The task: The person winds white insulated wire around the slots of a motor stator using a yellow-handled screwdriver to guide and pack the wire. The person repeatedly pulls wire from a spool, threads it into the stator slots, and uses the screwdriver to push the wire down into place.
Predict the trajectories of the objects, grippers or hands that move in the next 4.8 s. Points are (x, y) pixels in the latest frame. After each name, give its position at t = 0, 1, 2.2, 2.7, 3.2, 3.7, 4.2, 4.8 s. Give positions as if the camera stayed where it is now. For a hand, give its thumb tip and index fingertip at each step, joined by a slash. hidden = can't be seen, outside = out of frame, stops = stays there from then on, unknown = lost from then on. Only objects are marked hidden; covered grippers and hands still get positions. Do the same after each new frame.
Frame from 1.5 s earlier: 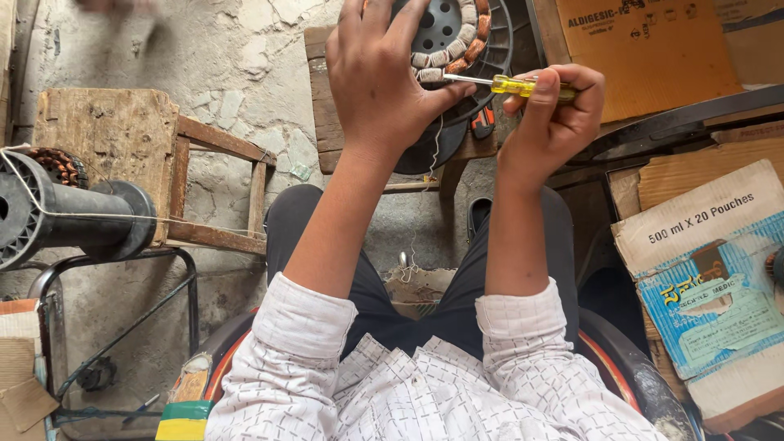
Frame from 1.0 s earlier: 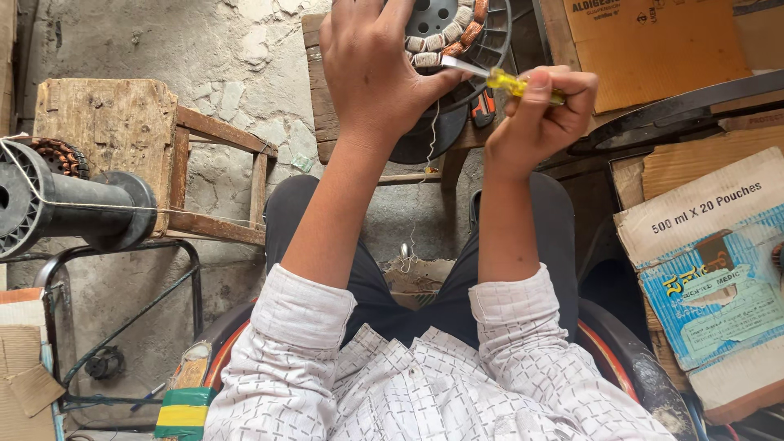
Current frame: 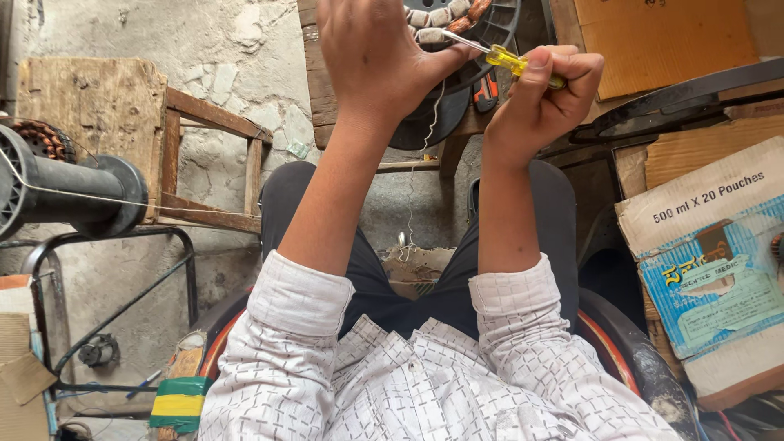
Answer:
yellow-handled screwdriver: (505, 59) (453, 67) (543, 94) (670, 226) outside (495, 107) (528, 75) (496, 55)
motor stator with copper and white coils: (441, 15) (443, 6) (448, 4) outside (442, 0) outside outside outside
white winding string: (429, 137) (429, 137) (494, 54) (602, 105) (541, 241) (459, 101) stops
left hand: (475, 37)/outside (458, 51)/(394, 7) (474, 66)/outside (474, 71)/outside (477, 70)/outside (476, 69)/outside (448, 48)/outside (451, 49)/outside
right hand: (542, 56)/(547, 77) (470, 65)/(471, 60) (597, 103)/(572, 101) outside/(735, 261) outside (500, 93)/(523, 80) (536, 65)/(546, 70) (476, 47)/outside

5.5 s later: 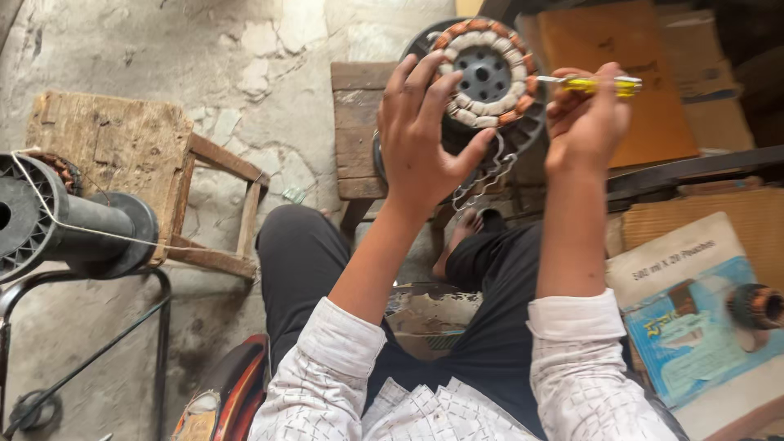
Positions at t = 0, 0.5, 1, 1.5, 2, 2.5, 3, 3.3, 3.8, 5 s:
yellow-handled screwdriver: (590, 85) hidden hidden hidden (547, 160) (547, 160) hidden hidden hidden hidden
black plastic spool: (472, 129) (472, 120) (470, 122) (466, 127) (447, 126) stops
white winding string: (490, 172) (490, 172) (490, 172) (490, 172) (490, 172) (490, 172) (490, 186) (477, 196) (480, 189) (539, 219)
left hand: (491, 127)/(457, 74) (493, 121)/(481, 92) (499, 119)/(496, 102) (506, 119)/(513, 120) (540, 138)/(538, 121) (527, 152)/(523, 151) (464, 239)/(464, 220) (450, 227)/(443, 212) (463, 243)/(457, 227) (480, 251)/(472, 240)
right hand: (615, 69)/(603, 73) (517, 101)/(516, 93) (493, 113)/(494, 98) (516, 112)/(515, 105) (550, 107)/(545, 104) (589, 94)/(586, 92) (515, 131)/(515, 120) (501, 159)/(504, 154) (505, 161)/(517, 169) (582, 374)/(604, 351)

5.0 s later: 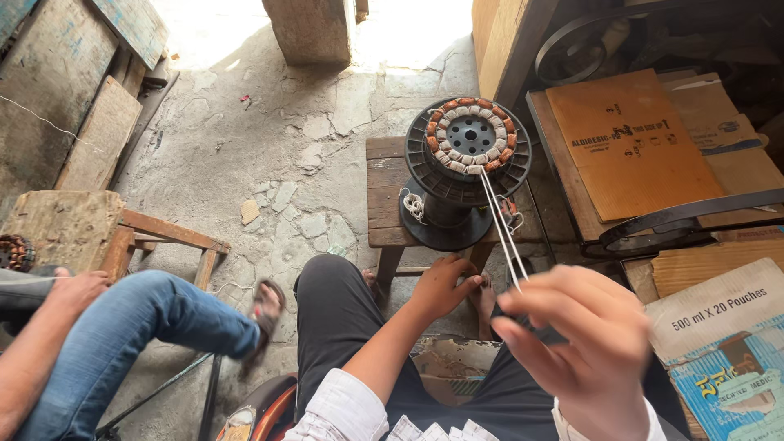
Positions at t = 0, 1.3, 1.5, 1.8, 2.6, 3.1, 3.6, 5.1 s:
white winding string: (505, 233) (499, 265) (497, 268) (495, 257) (487, 246) (488, 241) (488, 238) (481, 243)
left hand: (482, 279)/(476, 271) (488, 291)/(484, 278) (488, 287)/(485, 275) (487, 288)/(483, 273) (480, 281)/(472, 246) (481, 283)/(473, 249) (481, 288)/(476, 261) (482, 290)/(477, 273)
right hand: (494, 313)/(513, 298) (504, 203)/(506, 193) (492, 179)/(492, 170) (481, 163)/(483, 158) (480, 160)/(485, 161) (488, 158)/(492, 164) (490, 154)/(493, 161) (475, 187)/(477, 185)

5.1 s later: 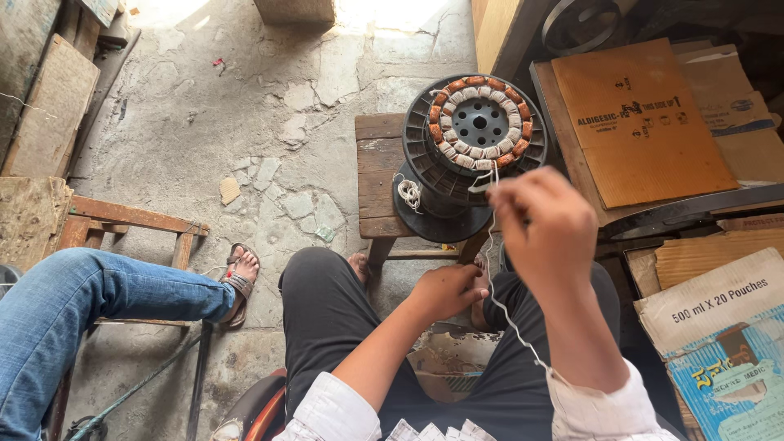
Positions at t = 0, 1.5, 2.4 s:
white winding string: (490, 251) (475, 234) (472, 222)
left hand: (486, 294)/(479, 274) (476, 309)/(462, 290) (468, 298)/(460, 282)
right hand: (492, 197)/(494, 194) (489, 202)/(495, 194) (466, 234)/(471, 239)

